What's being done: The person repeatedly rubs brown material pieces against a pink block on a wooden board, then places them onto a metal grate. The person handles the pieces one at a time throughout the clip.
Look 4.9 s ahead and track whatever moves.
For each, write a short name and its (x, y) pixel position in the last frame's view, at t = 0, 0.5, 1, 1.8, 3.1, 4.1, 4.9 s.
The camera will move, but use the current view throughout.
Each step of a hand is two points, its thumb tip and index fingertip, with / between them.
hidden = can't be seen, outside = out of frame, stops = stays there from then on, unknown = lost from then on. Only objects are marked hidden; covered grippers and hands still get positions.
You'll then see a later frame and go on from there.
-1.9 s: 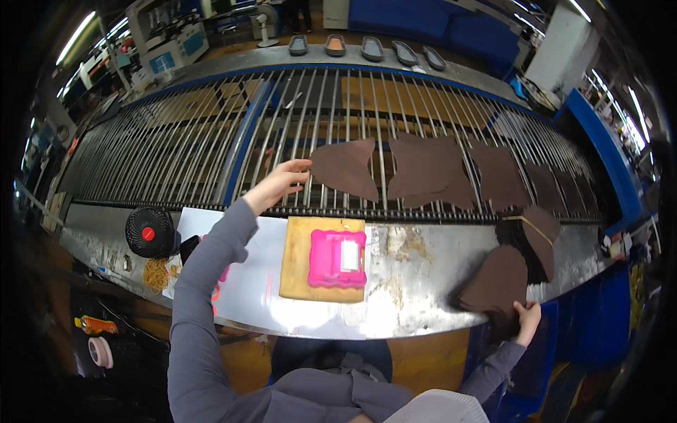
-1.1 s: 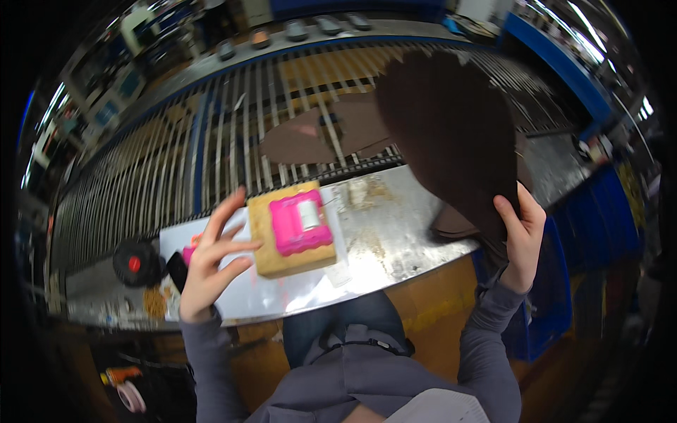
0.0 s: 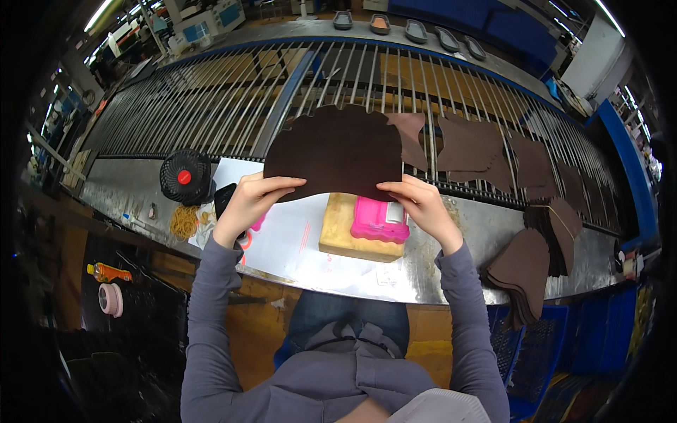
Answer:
brown scalloped material piece: (334, 152) (416, 179) (488, 203) (391, 139) (417, 149) stops
brown scalloped material piece: (521, 264) (521, 264) (521, 264) (521, 264) (521, 260) (354, 128) (341, 152)
left hand: (290, 191)/(301, 180) (359, 197)/(376, 191) (422, 206)/(443, 207) (360, 149)/(362, 143) (305, 220)/(308, 209) (313, 195)/(324, 179) (292, 194)/(302, 179)
right hand: (395, 195)/(382, 185) (441, 216)/(435, 209) (511, 243)/(506, 234) (422, 164)/(423, 156) (535, 289)/(546, 291) (448, 185)/(443, 170) (399, 194)/(388, 183)

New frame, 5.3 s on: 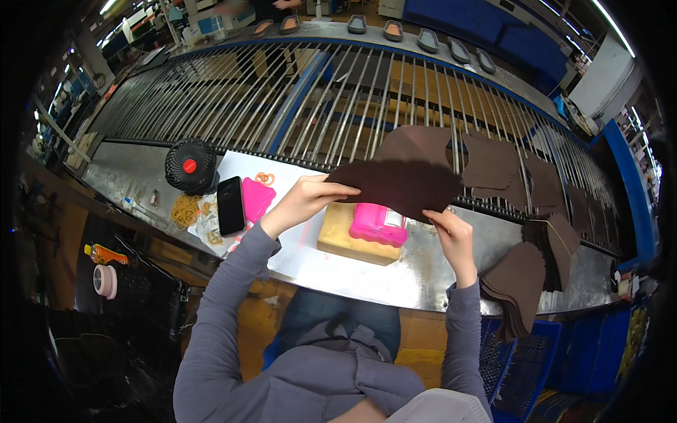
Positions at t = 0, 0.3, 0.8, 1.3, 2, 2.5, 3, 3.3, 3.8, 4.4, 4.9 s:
brown scalloped material piece: (400, 185) (437, 206) (508, 220) (477, 155) (433, 132) stops
brown scalloped material piece: (517, 275) (517, 275) (517, 275) (517, 275) (517, 275) (517, 275) (518, 272) (537, 260) (379, 144) (343, 153) (370, 158)
left hand: (337, 195)/(354, 190) (375, 205)/(394, 201) (446, 213)/(465, 214) (451, 131)/(461, 130) (238, 200)/(241, 190) (284, 192)/(288, 180) (293, 230)/(298, 218) (324, 237)/(334, 226) (322, 193)/(335, 182) (286, 188)/(299, 179) (311, 190)/(325, 183)
right hand: (434, 221)/(428, 212) (451, 238)/(448, 231) (522, 267)/(523, 255) (504, 158)/(497, 144) (439, 145)/(444, 146) (549, 280)/(560, 272) (534, 270)/(546, 259) (545, 264)/(561, 248) (439, 201)/(428, 177) (388, 195)/(376, 171) (412, 207)/(408, 190)

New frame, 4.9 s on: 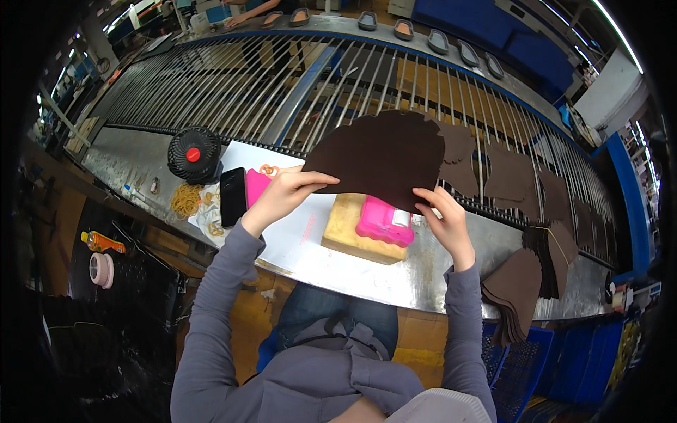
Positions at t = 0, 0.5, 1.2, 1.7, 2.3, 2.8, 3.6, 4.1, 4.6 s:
brown scalloped material piece: (381, 157) (441, 205) (522, 223) (447, 135) (445, 149) stops
brown scalloped material piece: (514, 281) (514, 281) (514, 281) (514, 281) (514, 281) (510, 283) (544, 234) (371, 147) (355, 154)
left hand: (319, 185)/(334, 179) (373, 205)/(391, 202) (459, 188)/(470, 193) (243, 139)/(241, 126) (238, 194)/(239, 184) (275, 191)/(278, 179) (305, 211)/(314, 199) (317, 184)/(331, 174) (295, 177)/(314, 168)
right hand: (420, 207)/(417, 191) (451, 238)/(453, 231) (528, 252)/(532, 233) (448, 154)/(454, 143) (496, 217)/(504, 204) (516, 314)/(529, 316) (556, 294)/(563, 278) (433, 209)/(427, 197) (404, 196)/(396, 186)

